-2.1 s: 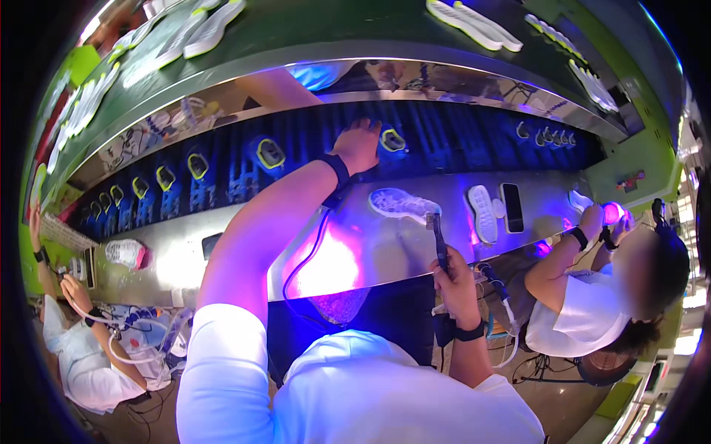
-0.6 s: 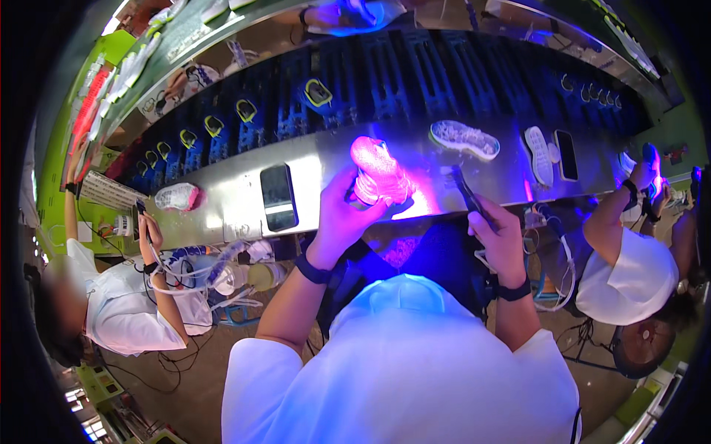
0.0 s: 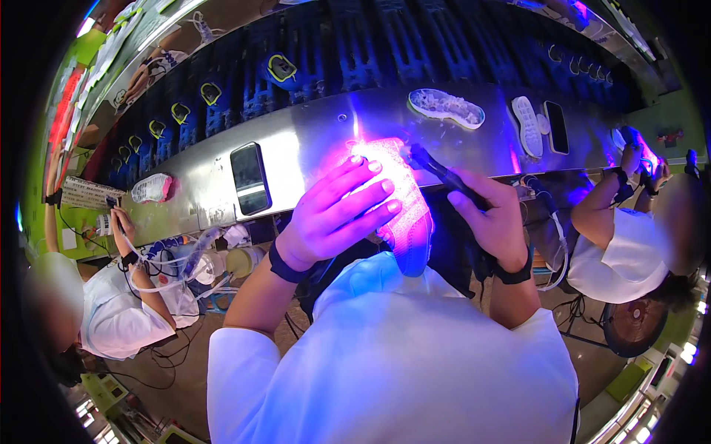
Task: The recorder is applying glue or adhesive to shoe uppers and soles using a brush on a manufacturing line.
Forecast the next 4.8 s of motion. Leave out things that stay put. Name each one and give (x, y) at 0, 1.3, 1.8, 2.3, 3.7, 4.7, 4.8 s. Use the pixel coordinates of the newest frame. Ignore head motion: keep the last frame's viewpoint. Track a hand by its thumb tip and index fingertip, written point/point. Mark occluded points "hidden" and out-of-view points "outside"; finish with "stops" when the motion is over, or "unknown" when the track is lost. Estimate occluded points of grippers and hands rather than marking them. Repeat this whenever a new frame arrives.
blue shoe upper with yellow-green collar: (400, 205) (373, 178) (379, 173) (383, 181) (391, 181) (360, 182) (360, 182)
black glue brush with hose: (447, 176) (446, 190) (452, 196) (459, 177) (443, 186) (419, 170) (417, 169)
left hand: (375, 210)/(393, 204) (351, 194)/(368, 161) (354, 193)/(367, 155) (372, 207)/(376, 166) (388, 187)/(383, 180) (336, 177)/(366, 184) (336, 176)/(366, 184)
right hand: (454, 196)/(454, 167) (451, 210)/(444, 187) (456, 213)/(454, 189) (465, 194)/(462, 170) (455, 205)/(449, 184) (438, 188)/(430, 162) (438, 187)/(430, 161)

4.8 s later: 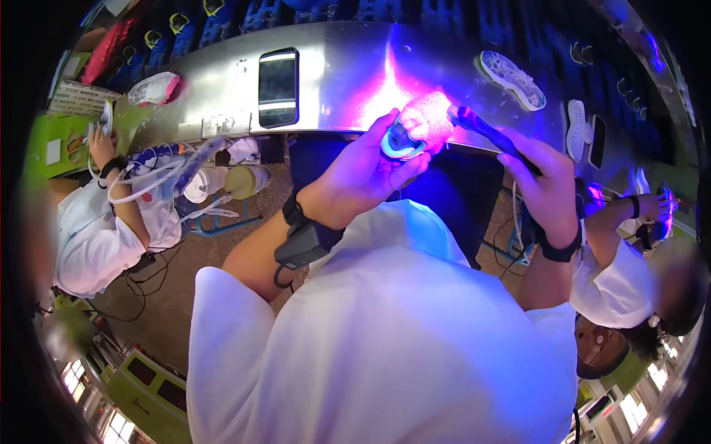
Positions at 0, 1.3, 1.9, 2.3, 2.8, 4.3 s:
blue shoe upper with yellow-green collar: (420, 125) (448, 115) (421, 124) (443, 101) (509, 132) outside
black glue brush with hose: (489, 133) (513, 105) (484, 150) (476, 135) (538, 167) (528, 107)
left hand: (394, 110)/(424, 129) (437, 149)/(431, 94) (400, 113)/(413, 100) (387, 91)/(411, 86) (440, 137)/(473, 106) outside
right hand: (504, 160)/(505, 131) (523, 134)/(527, 99) (493, 169)/(493, 137) (484, 165)/(487, 136) (526, 189)/(536, 159) (512, 127)/(517, 110)

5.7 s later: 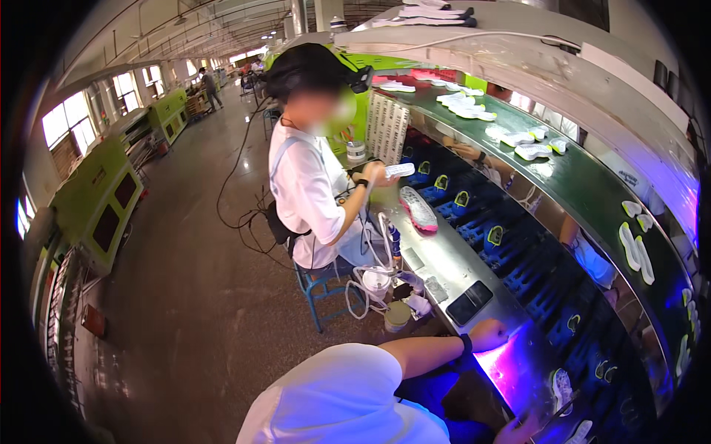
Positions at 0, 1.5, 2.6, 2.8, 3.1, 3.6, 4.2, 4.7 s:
left hand: (507, 339)/(501, 337) (505, 336)/(497, 334) (474, 395)/(471, 395) (480, 386)/(481, 388) (482, 390)/(485, 391) (509, 332)/(503, 334) (505, 328)/(494, 327) (507, 334)/(498, 330)
right hand: (522, 420)/(536, 410) (506, 426)/(523, 415) (503, 428)/(521, 416) (504, 427)/(522, 415) (505, 428)/(522, 417) (500, 427)/(519, 416) (499, 422)/(517, 410) (500, 419)/(519, 409)

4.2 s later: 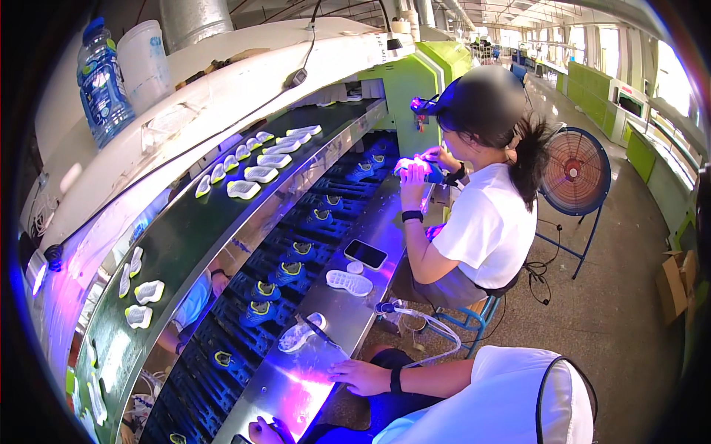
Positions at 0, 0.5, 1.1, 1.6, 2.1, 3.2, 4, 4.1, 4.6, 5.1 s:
black glue brush with hose: (320, 332) (320, 332) (320, 332) (320, 332) (320, 332) (324, 318) (323, 313) (322, 312) (325, 313) (329, 312)
left hand: (263, 418)/(268, 426) (267, 417)/(268, 424) (258, 416)/(265, 426) (263, 410)/(269, 419) (265, 408)/(272, 417) (298, 361)/(285, 354) (278, 394)/(274, 392) (280, 401)/(277, 399) (282, 396)/(279, 395) (304, 362)/(291, 356)
right hand: (351, 387)/(332, 378) (348, 388)/(330, 377) (349, 386)/(331, 376) (353, 370)/(352, 363) (375, 340)/(377, 338) (336, 332)/(331, 321) (338, 322)/(334, 318) (338, 318)/(336, 318) (341, 312)/(341, 318) (344, 313)/(339, 305)

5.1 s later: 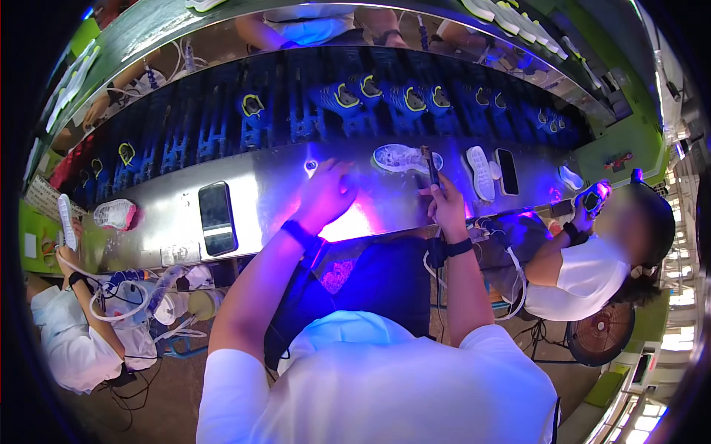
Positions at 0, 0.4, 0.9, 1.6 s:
left hand: (357, 185)/(350, 166) (389, 172)/(379, 143) (389, 170)/(385, 151) (392, 171)/(386, 150)
right hand: (436, 186)/(437, 173) (439, 182)/(441, 167) (446, 190)/(450, 171) (449, 187)/(456, 167)

